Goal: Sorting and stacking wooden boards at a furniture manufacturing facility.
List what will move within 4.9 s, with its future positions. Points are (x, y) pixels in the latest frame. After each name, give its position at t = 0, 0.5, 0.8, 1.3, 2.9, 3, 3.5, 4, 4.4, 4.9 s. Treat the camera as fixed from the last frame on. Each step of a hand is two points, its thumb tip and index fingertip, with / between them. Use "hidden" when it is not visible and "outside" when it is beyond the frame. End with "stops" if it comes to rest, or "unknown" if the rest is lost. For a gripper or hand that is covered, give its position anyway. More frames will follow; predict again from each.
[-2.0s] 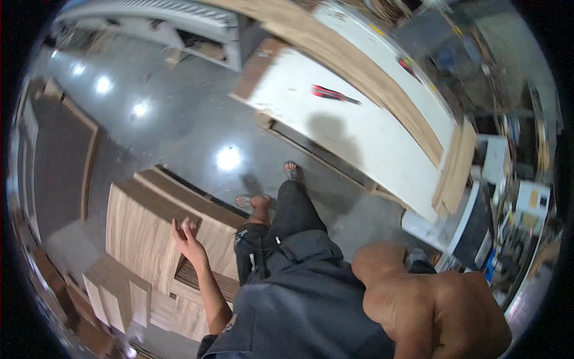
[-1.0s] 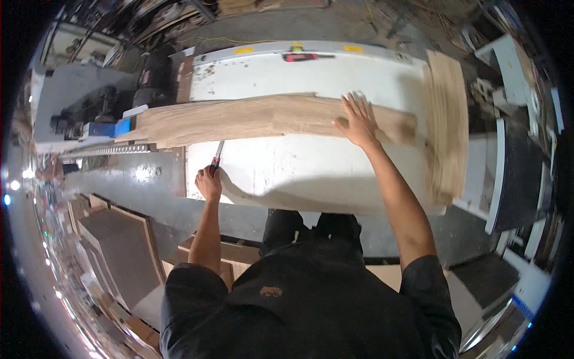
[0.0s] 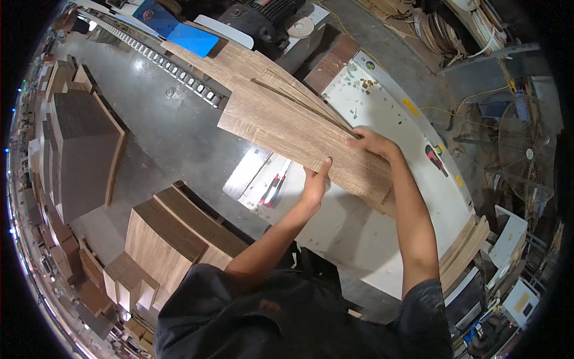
bundle of long narrow wooden boards: (309, 139) (359, 159) (360, 205) (354, 208) (364, 231) (362, 233) (363, 227) (361, 215) (371, 225) (369, 223)
single narrow wooden board: (218, 63) (218, 63) (218, 63) (218, 63) (268, 91) (268, 92) (405, 218) hidden hidden hidden
left hand: (329, 158)/(316, 153) (380, 213)/(379, 207) (363, 250)/(360, 245) (350, 238)/(369, 219) (284, 88)/(282, 72) (272, 87)/(269, 71) (404, 205)/(401, 199) (346, 171)/(349, 153) (362, 195)/(363, 173) (361, 202)/(363, 180)
right hand: (344, 142)/(350, 127) (390, 220)/(411, 193) (380, 246)/(404, 232) (375, 244)/(398, 232) (383, 262)/(403, 253) (382, 262)/(402, 254) (380, 256)/(408, 247) (396, 278)/(419, 269) (400, 281)/(424, 275) (394, 279)/(413, 279)

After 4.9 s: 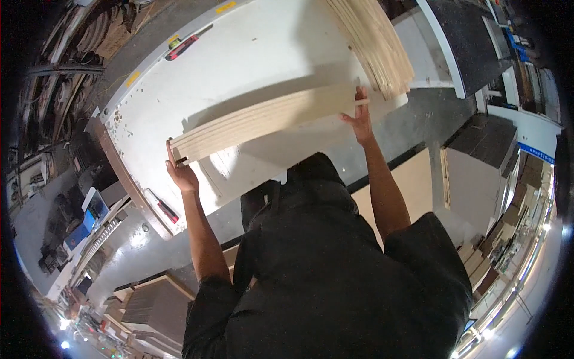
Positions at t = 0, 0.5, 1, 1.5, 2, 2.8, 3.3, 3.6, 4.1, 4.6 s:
red and black utility knife: (164, 207) (164, 207) (164, 207) (164, 207) (164, 207) (171, 196) (153, 263) (154, 300) (136, 293) (170, 313)
bundle of long narrow wooden boards: (267, 117) (271, 115) (268, 120) (319, 103) (280, 159) (220, 213) (209, 223) (195, 235) (185, 243) (190, 237)
left hand: (166, 159)/(170, 140) (166, 155)/(172, 136) (224, 145)/(204, 118) (251, 151)/(229, 122) (265, 161)/(246, 136) (179, 192)/(177, 197) (128, 227)/(139, 188) (106, 243)/(120, 191) (114, 242)/(116, 226) (148, 292)/(153, 260)
right hand: (339, 117)/(361, 88) (334, 117)/(346, 87) (341, 112)/(345, 79) (416, 105)/(414, 29) (309, 245)/(225, 152) (277, 221)/(200, 166) (247, 229)/(165, 194) (223, 212)/(167, 187) (197, 213)/(177, 191) (210, 209)/(168, 185)

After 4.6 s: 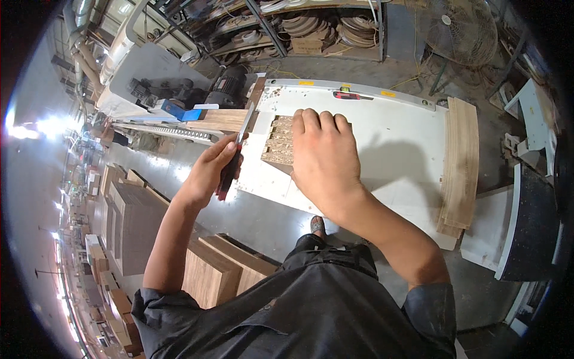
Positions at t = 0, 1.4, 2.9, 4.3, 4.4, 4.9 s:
red and black utility knife: (236, 153) (261, 161) (268, 130) (266, 149) (259, 164) (265, 105)
bundle of long narrow wooden boards: (287, 145) (292, 148) (293, 142) (302, 143) (301, 142) (299, 152)
left hand: (233, 142)/(247, 143) (253, 171)/(256, 149) (258, 138)/(264, 121) (262, 147)/(289, 134) (256, 167)/(280, 156) (282, 100)/(273, 100)
right hand: (307, 146)/(307, 120) (311, 156)/(310, 112) (312, 148)/(310, 107) (311, 157)/(311, 102) (311, 156)/(311, 102) (309, 160)/(306, 109)

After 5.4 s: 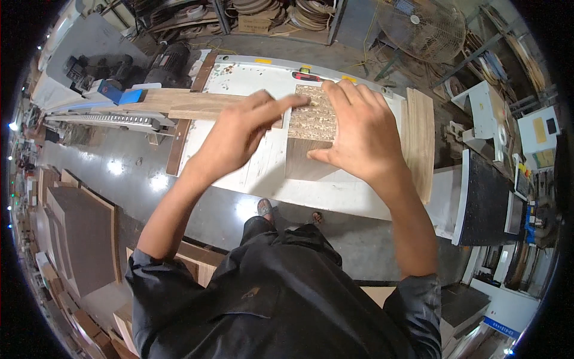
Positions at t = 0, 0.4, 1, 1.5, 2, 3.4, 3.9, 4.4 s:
red and black utility knife: (239, 126) (239, 151) (237, 150) (237, 150) (237, 150) hidden hidden hidden
bundle of long narrow wooden boards: (312, 135) (312, 131) (333, 145) (326, 178) (229, 253) (159, 302) (162, 312) (164, 320)
left hand: (273, 123)/(303, 99) (249, 153)/(265, 148) (300, 184)/(298, 153) (258, 213)/(258, 187) (213, 316)/(204, 299) (182, 343)/(185, 342) (168, 343)/(170, 342) (165, 343)/(167, 347)
right hand: (319, 143)/(328, 88) (324, 142)/(332, 79) (341, 159)/(345, 90) (402, 163)/(411, 134) (251, 178)/(250, 167) (135, 263)/(140, 257) (147, 281)/(152, 273) (152, 293)/(159, 284)

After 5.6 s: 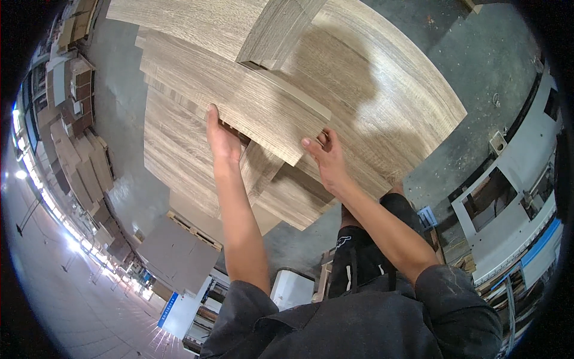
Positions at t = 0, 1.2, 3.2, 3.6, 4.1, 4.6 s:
bundle of long narrow wooden boards: (238, 101) (222, 95) (294, 145) stops
stack of short wooden boards: (188, 20) (188, 20) (199, 79) (201, 82) (213, 82) (218, 80)
left hand: (214, 104)/(220, 98) (194, 96)/(207, 90) (188, 71)/(204, 66) (186, 75)/(200, 69) (200, 82)/(210, 76) (211, 101)/(220, 95)
right hand: (306, 139)/(317, 126) (283, 137)/(298, 123) (226, 89)/(239, 80) (247, 78)/(261, 72) (262, 84)/(278, 60) (284, 71)/(284, 59)

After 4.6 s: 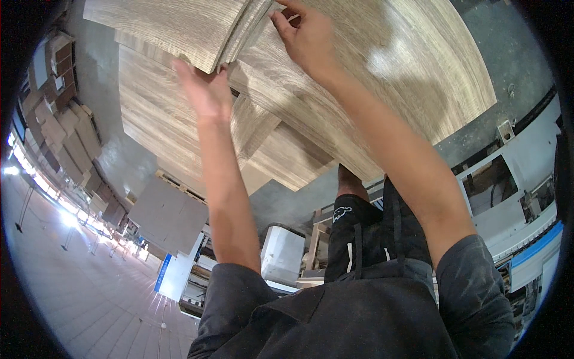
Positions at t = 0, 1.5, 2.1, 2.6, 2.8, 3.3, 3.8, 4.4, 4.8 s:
stack of short wooden boards: (170, 25) (175, 32) (174, 35) (173, 34) (174, 32) (194, 25) (170, 25) (183, 27) (186, 25)
left hand: (175, 55)/(192, 47) (232, 53)/(231, 65) (230, 55)/(231, 60) (218, 57)/(223, 63) (217, 59)/(223, 65) (109, 44)/(145, 27) unknown
right hand: (277, 11)/outside (265, 1)/outside (258, 3)/outside outside outside (284, 16)/outside (226, 28)/(270, 20) (206, 26)/(263, 14) (201, 34)/(266, 7)

